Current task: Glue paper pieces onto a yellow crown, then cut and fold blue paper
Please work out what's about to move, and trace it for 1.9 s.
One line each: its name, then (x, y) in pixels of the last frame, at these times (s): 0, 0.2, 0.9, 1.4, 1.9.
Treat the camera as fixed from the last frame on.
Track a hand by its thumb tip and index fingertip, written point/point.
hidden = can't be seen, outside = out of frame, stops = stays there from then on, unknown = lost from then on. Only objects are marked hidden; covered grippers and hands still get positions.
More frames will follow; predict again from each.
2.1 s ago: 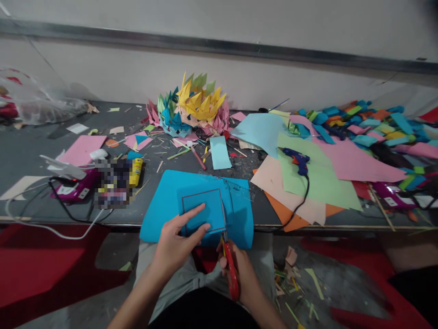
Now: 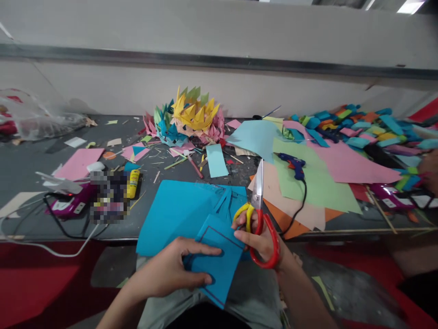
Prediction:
red and yellow handled scissors: (259, 216) (254, 224) (259, 231) (248, 263) (238, 271)
small blue paper square: (218, 260) (214, 252) (211, 237) (194, 215) (199, 221)
left hand: (212, 281)/(220, 254) (204, 259)/(211, 254) (213, 246)/(216, 239) (197, 228)/(200, 219) (205, 232)/(208, 222)
right hand: (234, 233)/(240, 225) (231, 238)/(240, 229) (232, 233)/(244, 232) (241, 263)/(229, 266) (232, 261)/(221, 263)

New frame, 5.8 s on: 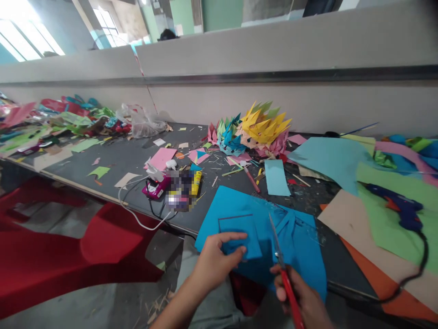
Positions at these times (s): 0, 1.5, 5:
red and yellow handled scissors: (283, 270) (315, 250) (297, 283)
small blue paper square: (239, 237) (279, 286) (273, 247)
left hand: (247, 247)/(247, 236) (276, 307)/(289, 301) (282, 262)/(287, 260)
right hand: (277, 269)/(272, 271) (297, 266)/(296, 253) (287, 273)/(283, 284)

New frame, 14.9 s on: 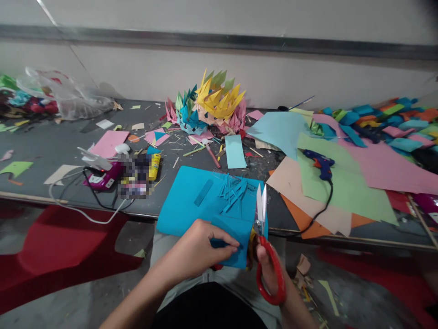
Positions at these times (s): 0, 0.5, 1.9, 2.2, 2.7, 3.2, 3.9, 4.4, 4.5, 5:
red and yellow handled scissors: (264, 243) (270, 224) (236, 213) (239, 210) (259, 224) (261, 218) (254, 247) (264, 247) (262, 247) (261, 243)
small blue paper square: (231, 249) (230, 226) (202, 209) (203, 206) (209, 214) (218, 227) (216, 213) (216, 219) (190, 206) (216, 219)
left hand: (235, 248)/(240, 249) (235, 234)/(241, 236) (210, 207)/(215, 203) (211, 207)/(215, 208) (219, 206)/(217, 198) (215, 219)/(213, 208) (219, 215)/(222, 211) (217, 217)/(208, 215) (195, 209)/(193, 211) (222, 223)/(219, 220)
right hand: (256, 245)/(244, 249) (243, 227)/(250, 222) (214, 213)/(220, 210) (216, 212)/(219, 205) (230, 227)/(234, 223) (236, 225)/(242, 220) (250, 243)/(236, 251) (255, 261)/(240, 252) (255, 256)/(240, 252) (266, 258)/(243, 248)

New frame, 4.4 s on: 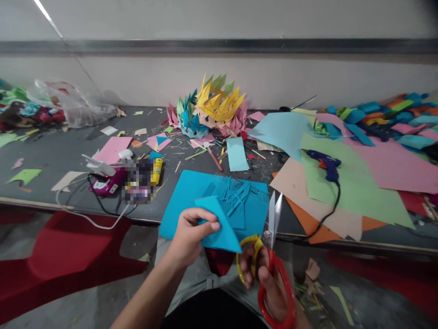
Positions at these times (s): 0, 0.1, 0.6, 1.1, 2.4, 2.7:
red and yellow handled scissors: (270, 254) (267, 254) (267, 250) (268, 224) (258, 261) (280, 246)
small blue paper square: (219, 225) (192, 212) (219, 225) (228, 242) (222, 202) (229, 212)
left hand: (220, 223)/(211, 221) (197, 216)/(196, 217) (225, 228)/(222, 226) (227, 247)/(238, 244) (229, 211)/(229, 207) (233, 221)/(237, 218)
right hand: (261, 269)/(245, 259) (261, 263)/(244, 259) (272, 266)/(247, 254) (240, 233)/(248, 226) (272, 297)/(244, 259) (275, 250)/(256, 245)

